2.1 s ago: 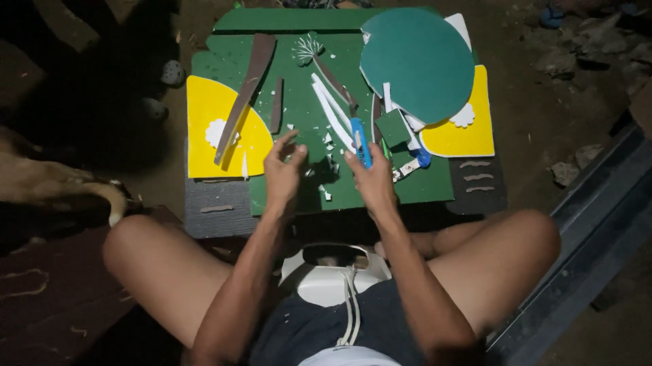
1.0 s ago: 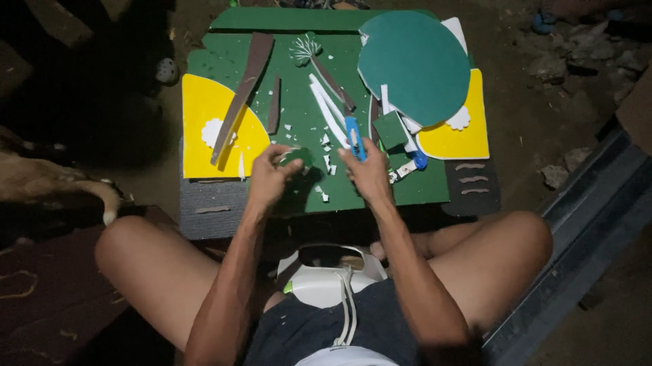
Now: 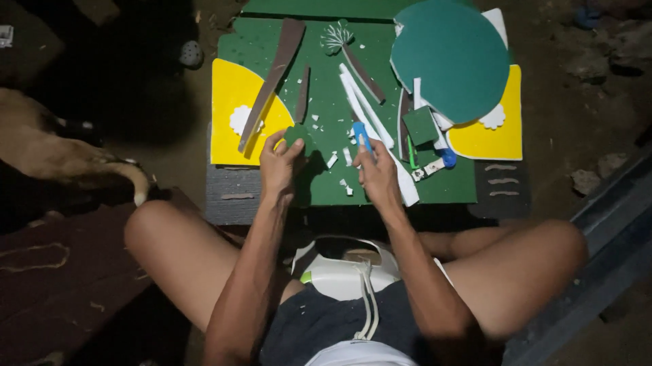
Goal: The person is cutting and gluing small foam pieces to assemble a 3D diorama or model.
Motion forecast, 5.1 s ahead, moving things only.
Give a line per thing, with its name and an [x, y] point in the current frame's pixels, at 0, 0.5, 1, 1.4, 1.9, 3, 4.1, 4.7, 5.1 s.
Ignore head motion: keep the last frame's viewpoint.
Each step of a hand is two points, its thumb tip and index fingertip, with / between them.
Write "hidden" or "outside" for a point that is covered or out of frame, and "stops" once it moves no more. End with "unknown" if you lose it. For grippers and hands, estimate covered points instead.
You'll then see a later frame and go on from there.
blue utility knife: [363, 141] [346, 133] [325, 136] stops
green scalloped foam piece: [297, 139] [295, 141] [301, 141] [298, 131] [281, 124] [301, 134] [314, 127] stops
short brown foam strip: [303, 96] [303, 96] [303, 96] [303, 96] [314, 79] [328, 165] [332, 173] [334, 175] [329, 174]
left hand: [302, 141]/[284, 132] [296, 140]/[285, 127] [303, 139]/[293, 137] [295, 134]/[282, 134] [276, 128]/[267, 123] [301, 128]/[295, 123] [319, 133]/[314, 130] stops
right hand: [365, 149]/[360, 146] [344, 150]/[351, 128] [394, 115]/[398, 112] [334, 99]/[340, 98] [316, 100]/[333, 100] [332, 168]/[336, 154] [331, 149]/[334, 137] stops

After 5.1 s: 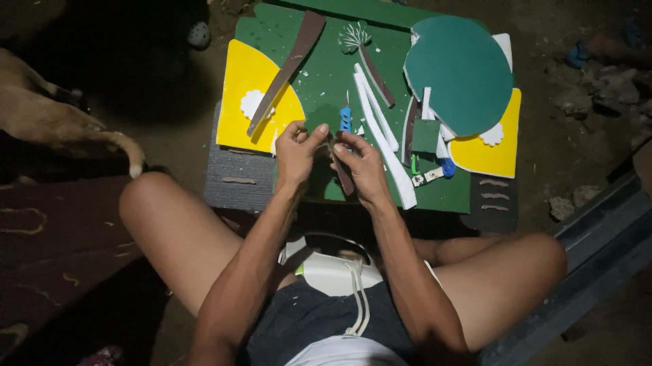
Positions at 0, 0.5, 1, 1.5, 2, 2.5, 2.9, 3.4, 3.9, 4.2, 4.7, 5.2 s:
blue utility knife: [346, 124] [346, 124] [348, 131] [352, 128] [354, 142] [333, 143] [329, 144] [333, 143] [340, 141] [350, 140] stops
left hand: [325, 128]/[316, 125] [324, 132]/[314, 125] [327, 134]/[319, 127] [318, 130]/[312, 123] [312, 124]/[307, 111] stops
right hand: [336, 146]/[341, 134] [339, 149]/[344, 138] [345, 161]/[361, 159] [348, 145]/[360, 147] [371, 153]/[369, 142] [359, 152]/[357, 137] [357, 153]/[354, 142] [351, 155]/[350, 146] [350, 151]/[351, 139] [358, 151]/[360, 139] [356, 154]/[356, 141] [352, 149]/[355, 139]

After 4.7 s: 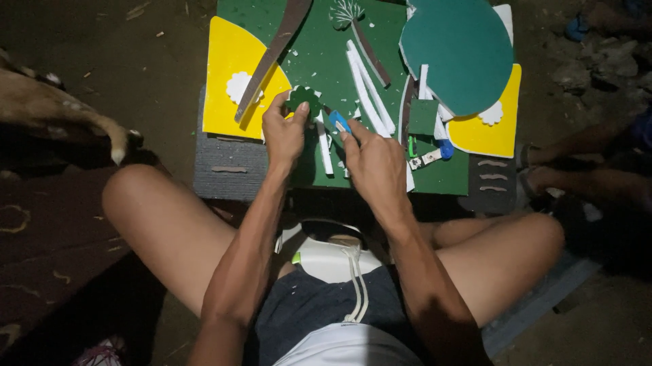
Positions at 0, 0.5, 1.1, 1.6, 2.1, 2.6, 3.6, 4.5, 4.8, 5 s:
blue utility knife: [341, 125] [338, 124] [342, 126] [345, 135] [346, 137] [343, 139] [352, 102] [342, 128] stops
green scalloped foam piece: [303, 102] [301, 101] [301, 102] [301, 104] [301, 104] [303, 105] [323, 118] [302, 104] stops
left hand: [300, 106]/[294, 92] [299, 106]/[294, 92] [302, 107]/[293, 94] [301, 105]/[291, 96] [302, 106]/[292, 94] [302, 107]/[292, 96] [321, 117]/[313, 110] [303, 110]/[296, 96] stops
right hand: [348, 138]/[348, 125] [344, 133]/[346, 122] [347, 133]/[346, 127] [358, 135]/[354, 128] [359, 139]/[357, 130] [356, 137]/[350, 130] [345, 112]/[355, 106] [350, 151]/[345, 123] stops

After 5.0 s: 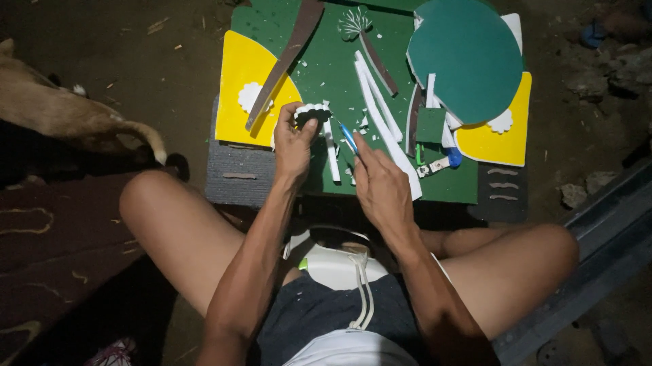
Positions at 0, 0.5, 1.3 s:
blue utility knife: [349, 140] [365, 140] [356, 137]
right hand: [359, 161]/[353, 133] [367, 157]/[370, 134] [364, 148]/[360, 138]

